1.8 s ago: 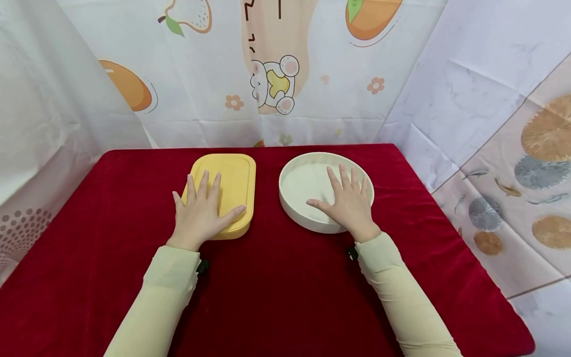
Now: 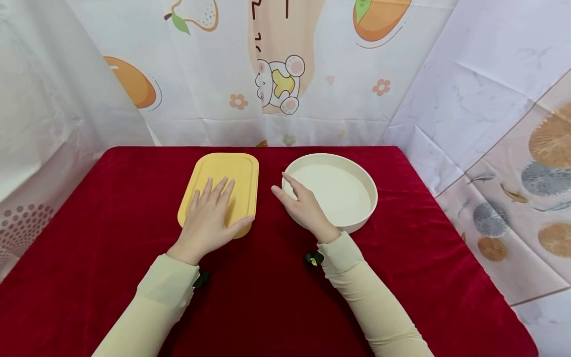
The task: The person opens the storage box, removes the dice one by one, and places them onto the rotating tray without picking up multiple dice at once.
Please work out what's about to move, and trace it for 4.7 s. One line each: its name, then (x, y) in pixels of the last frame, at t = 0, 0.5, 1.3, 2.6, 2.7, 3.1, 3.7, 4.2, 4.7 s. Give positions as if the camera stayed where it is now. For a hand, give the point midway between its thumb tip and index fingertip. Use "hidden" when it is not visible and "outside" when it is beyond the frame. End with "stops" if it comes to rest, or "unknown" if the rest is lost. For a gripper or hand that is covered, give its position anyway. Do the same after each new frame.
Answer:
yellow box lid: (221, 188) (221, 188) (221, 188) (221, 187) (220, 185) (215, 179) (206, 163) (172, 165) (160, 168)
left hand: (240, 200) (243, 205) (243, 217) (245, 217) (244, 215) (231, 200) (191, 182) (136, 176) (119, 182)
right hand: (275, 180) (265, 185) (257, 198) (253, 207) (252, 208) (248, 211) stops

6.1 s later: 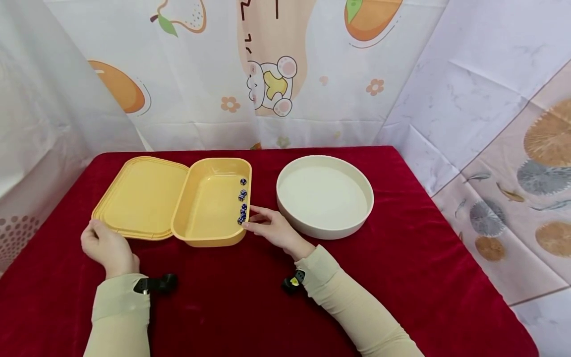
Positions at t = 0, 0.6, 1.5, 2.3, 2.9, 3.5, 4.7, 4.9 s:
yellow box lid: (143, 197) (145, 202) (152, 204) stops
left hand: (94, 221) (101, 231) (101, 230) (167, 185) (218, 195) (237, 215) (237, 224) (237, 225)
right hand: (240, 216) (240, 216) (243, 215) (265, 194) (296, 182) (334, 177) (378, 175) (380, 176)

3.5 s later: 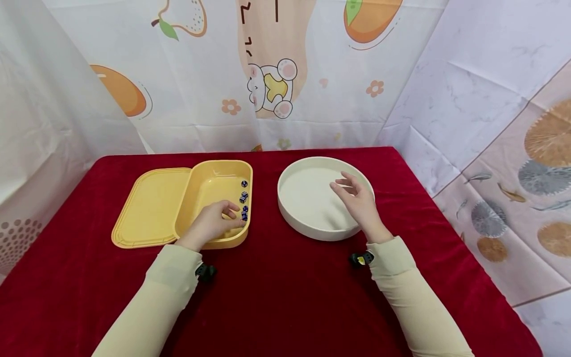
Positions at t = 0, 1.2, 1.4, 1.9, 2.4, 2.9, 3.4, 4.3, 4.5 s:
blue die: (241, 224) (241, 224) (241, 224) (241, 224) (242, 225) (243, 225) (243, 219) (252, 191) (258, 188)
left hand: (238, 217) (238, 226) (238, 227) (238, 228) (238, 228) (239, 228) (241, 222) (250, 193) (256, 190)
right hand: (335, 178) (379, 176) (381, 177) (381, 180) (375, 187) (368, 189) (365, 192) stops

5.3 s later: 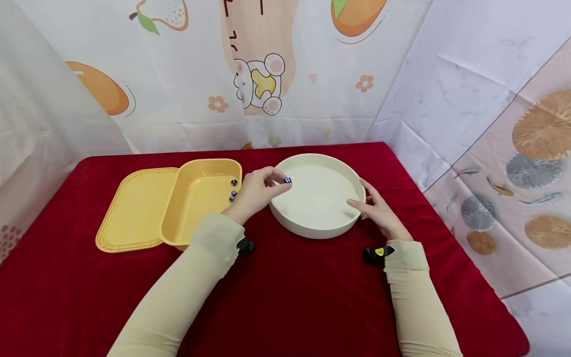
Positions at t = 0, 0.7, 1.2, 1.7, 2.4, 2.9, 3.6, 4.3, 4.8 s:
blue die: (287, 180) (311, 196) (314, 204) (315, 208) stops
left hand: (287, 184) (311, 199) (313, 208) (312, 213) (312, 213) (313, 209) (284, 197) (239, 185) (231, 197)

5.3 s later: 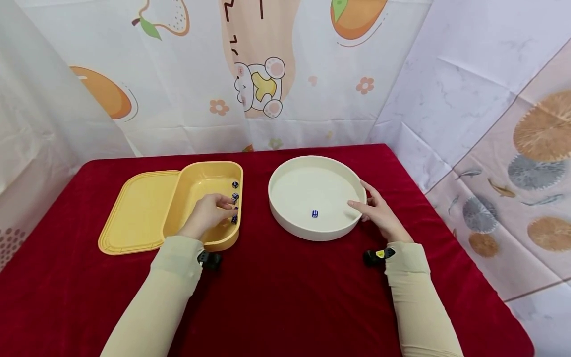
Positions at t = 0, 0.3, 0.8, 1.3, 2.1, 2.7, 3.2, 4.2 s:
blue die: (235, 217) hidden hidden hidden (234, 202) (235, 191) (249, 191) (279, 192)
left hand: (232, 209) (232, 214) (233, 215) (232, 216) (229, 205) (232, 190) (252, 185) (280, 193)

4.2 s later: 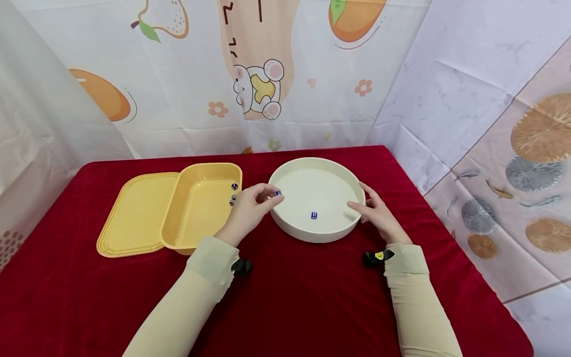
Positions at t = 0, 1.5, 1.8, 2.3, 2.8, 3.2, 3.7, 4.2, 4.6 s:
blue die: (278, 193) (296, 203) (299, 204) (303, 206) (301, 210) (301, 210) (301, 211) (307, 210) (307, 210)
left hand: (279, 195) (298, 205) (302, 207) (305, 210) (302, 214) (301, 215) (300, 214) (305, 212) (300, 201)

